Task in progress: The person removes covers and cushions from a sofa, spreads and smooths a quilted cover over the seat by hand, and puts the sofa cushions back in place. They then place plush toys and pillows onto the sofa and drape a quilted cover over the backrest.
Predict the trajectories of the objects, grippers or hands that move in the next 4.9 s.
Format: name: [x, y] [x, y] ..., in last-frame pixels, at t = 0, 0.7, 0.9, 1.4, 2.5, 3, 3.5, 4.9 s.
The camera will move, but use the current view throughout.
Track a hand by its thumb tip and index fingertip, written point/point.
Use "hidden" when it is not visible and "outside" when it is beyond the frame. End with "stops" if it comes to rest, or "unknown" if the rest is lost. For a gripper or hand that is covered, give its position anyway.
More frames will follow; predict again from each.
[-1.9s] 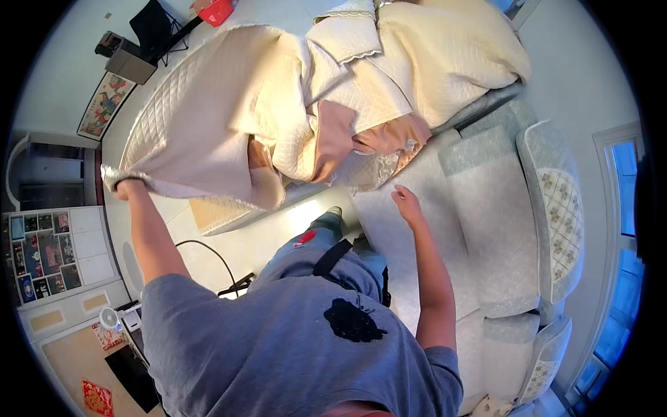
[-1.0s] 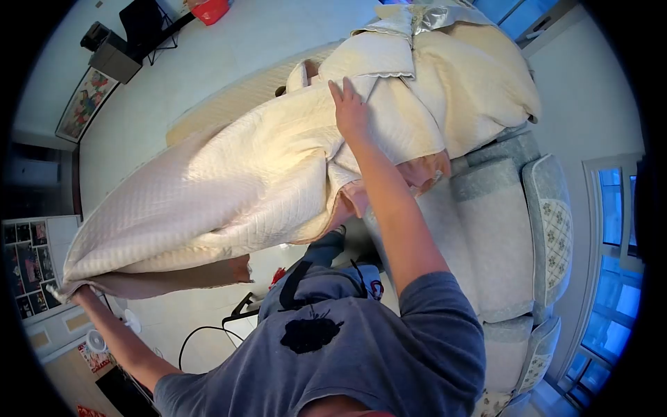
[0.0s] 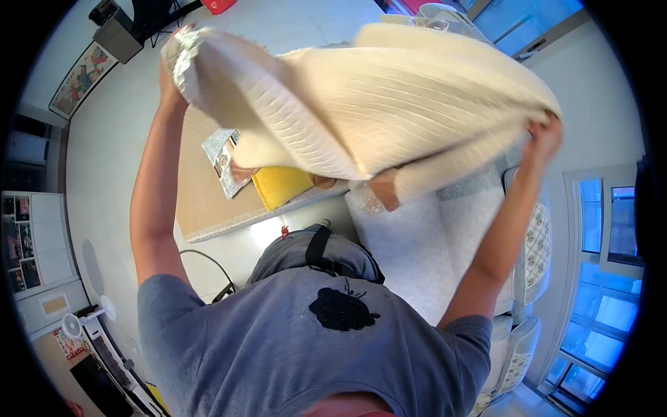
beige quilted cover with lace trim and peach skirt: [370, 109] [487, 244] [473, 253] [461, 236] [426, 230] [432, 250] [425, 248] [436, 256]
left hand: [197, 38]/[198, 27] [420, 129]/[430, 127] [412, 154]/[418, 151] [425, 108]/[433, 115] [399, 151]/[402, 157] [392, 230]/[411, 226] [388, 216]/[400, 219] [378, 95]/[365, 71]
right hand: [541, 115]/[543, 107] [592, 353]/[593, 351] [575, 348]/[578, 344] [540, 324]/[543, 320] [438, 224]/[440, 223] [395, 236]/[399, 234] [406, 261]/[411, 250] [469, 303]/[468, 301]

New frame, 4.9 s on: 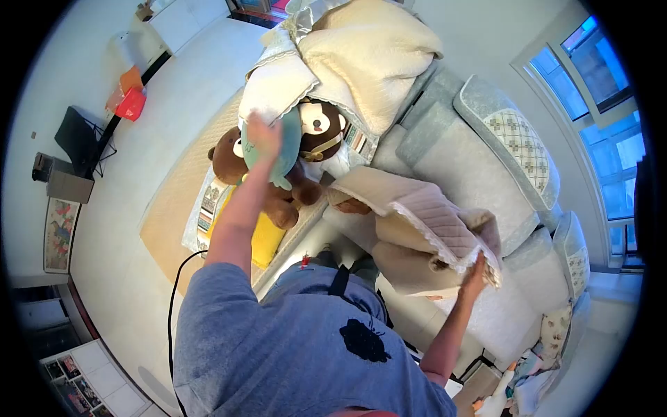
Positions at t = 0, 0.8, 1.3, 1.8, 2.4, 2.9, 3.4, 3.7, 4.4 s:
beige quilted cover with lace trim and peach skirt: [422, 229] [431, 238] [420, 250] [448, 253] [435, 250] [431, 243] [436, 236] [438, 234] [443, 231]
cream quilted cover with silver satin ruffle: [349, 57] [441, 81] [462, 145] [461, 128] [387, 78] [338, 84] [321, 99] [319, 103] [317, 110]
left hand: [279, 120]/[254, 109] [506, 194]/[510, 186] [499, 254]/[497, 251] [471, 157]/[473, 153] outside [234, 1]/[234, 4] [227, 32]/[234, 31] unknown
right hand: [481, 256]/[480, 253] [479, 239]/[483, 235] [477, 254]/[483, 249] [470, 254]/[473, 249] [405, 276]/[411, 261] [475, 267]/[466, 267] [493, 255]/[492, 252] unknown

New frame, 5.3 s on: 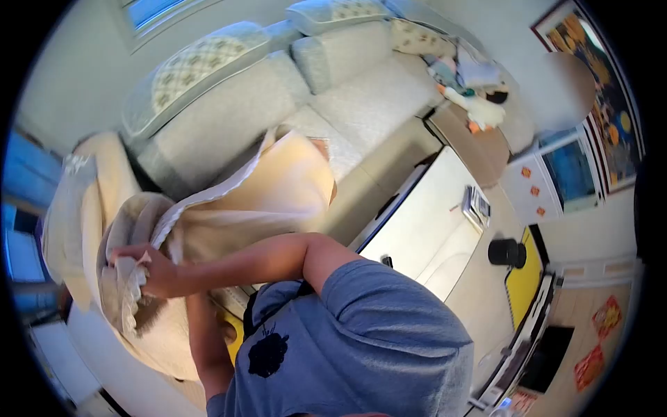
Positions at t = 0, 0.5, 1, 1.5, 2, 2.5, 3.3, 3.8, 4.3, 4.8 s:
beige quilted cover with lace trim and peach skirt: [229, 208] [183, 198] [106, 271] [113, 313] [156, 285] [153, 273] [145, 279] stops
long grey sofa cushion with zigzag band: [224, 125] [224, 125] [224, 125] [224, 125] [224, 125] [224, 125] [212, 125] [243, 143] [260, 145] [267, 153]
left hand: [230, 249]/[206, 226] [167, 234]/[150, 226] [86, 320]/[82, 322] [113, 326]/[111, 328] [141, 314]/[141, 317] [155, 279]/[139, 295] [183, 227]/[172, 229] [203, 189]/[192, 164] [226, 185]/[215, 158] [201, 218]/[174, 217]
right hand: [118, 277]/[111, 260] [164, 191]/[155, 185] [192, 230]/[194, 235] [215, 229]/[217, 232] [252, 176]/[253, 179] [262, 111]/[272, 101] [257, 84]/[249, 69] [295, 118]/[290, 101] [306, 119]/[302, 110] [328, 106]/[332, 90]

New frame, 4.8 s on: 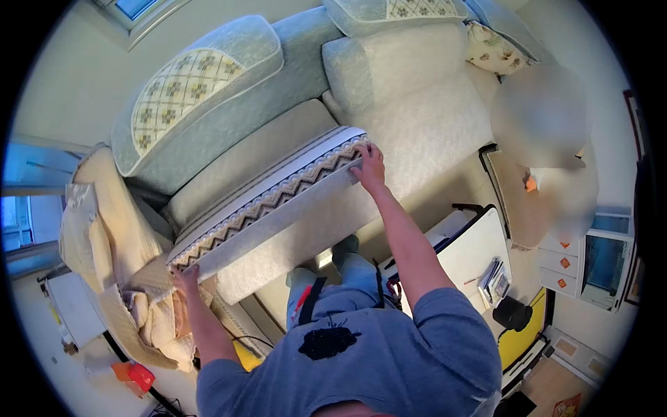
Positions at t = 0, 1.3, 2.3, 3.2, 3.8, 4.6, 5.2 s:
long grey sofa cushion with zigzag band: [271, 203] [281, 188] [359, 165] [492, 138] [552, 131] [559, 116] [559, 116]
left hand: [198, 267]/[172, 263] [146, 274]/[159, 277] [223, 235]/[225, 251] [351, 119]/[352, 130] [457, 74]/[455, 83] [492, 96]/[484, 95] [424, 71]/[410, 69]
right hand: [352, 168]/[362, 145] [379, 145]/[383, 147] [456, 127]/[454, 127] [586, 169]/[585, 169] [629, 167]/[629, 164] [567, 121]/[570, 116] [541, 103]/[541, 99]

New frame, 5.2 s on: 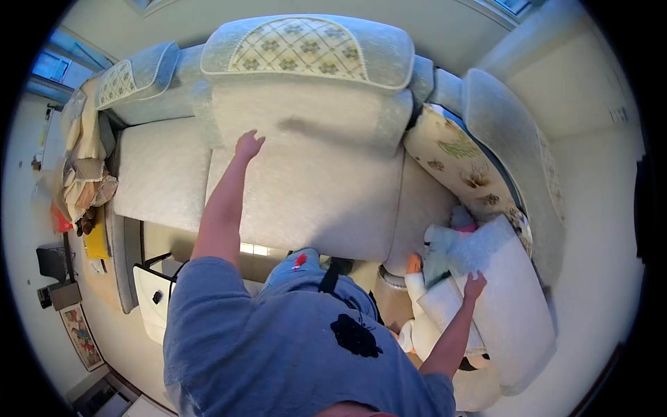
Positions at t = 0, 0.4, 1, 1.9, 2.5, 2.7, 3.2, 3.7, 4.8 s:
long grey sofa cushion with blue-grey ends: [307, 117] [307, 117] [304, 122] [302, 156] [333, 155] [408, 184] [543, 301] [527, 315] hidden
left hand: [263, 138]/[254, 130] [273, 92]/[264, 82] [271, 90]/[265, 83] [177, 141]/[179, 146] [166, 153]/[178, 153] [185, 139]/[202, 134] [501, 157]/[501, 144] [376, 264]/[375, 250] [187, 292]/[188, 289]
right hand: [468, 274]/[478, 270] [409, 219]/[414, 209] [374, 163]/[378, 160] [414, 158]/[416, 163] [454, 158]/[471, 166] [548, 246]/[561, 253] unknown

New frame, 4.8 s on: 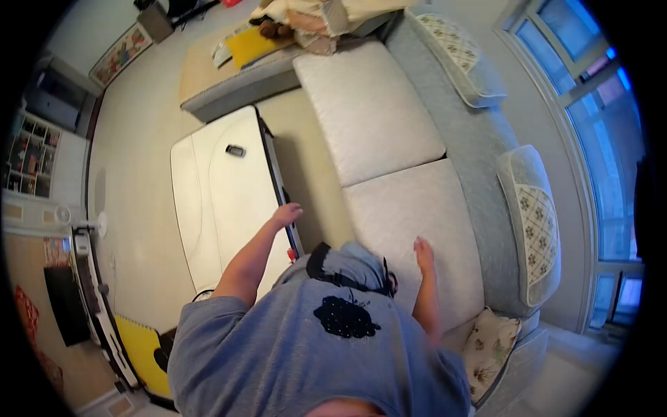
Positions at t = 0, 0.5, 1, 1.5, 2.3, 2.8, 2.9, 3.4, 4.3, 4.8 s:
beige quilted cover with lace trim and peach skirt: [313, 21] [313, 21] [313, 21] [313, 21] outside [314, 4] [322, 3] outside [323, 18] [349, 5]
left hand: [302, 212]/[299, 207] [254, 191]/[253, 195] [279, 90]/[279, 93] [309, 24]/[309, 28] outside outside outside outside outside outside
right hand: [415, 244]/[417, 239] [396, 198]/[397, 199] [386, 113]/[387, 114] [389, 114]/[390, 120] outside outside outside outside [477, 86]/[478, 92] [508, 55]/[517, 67]

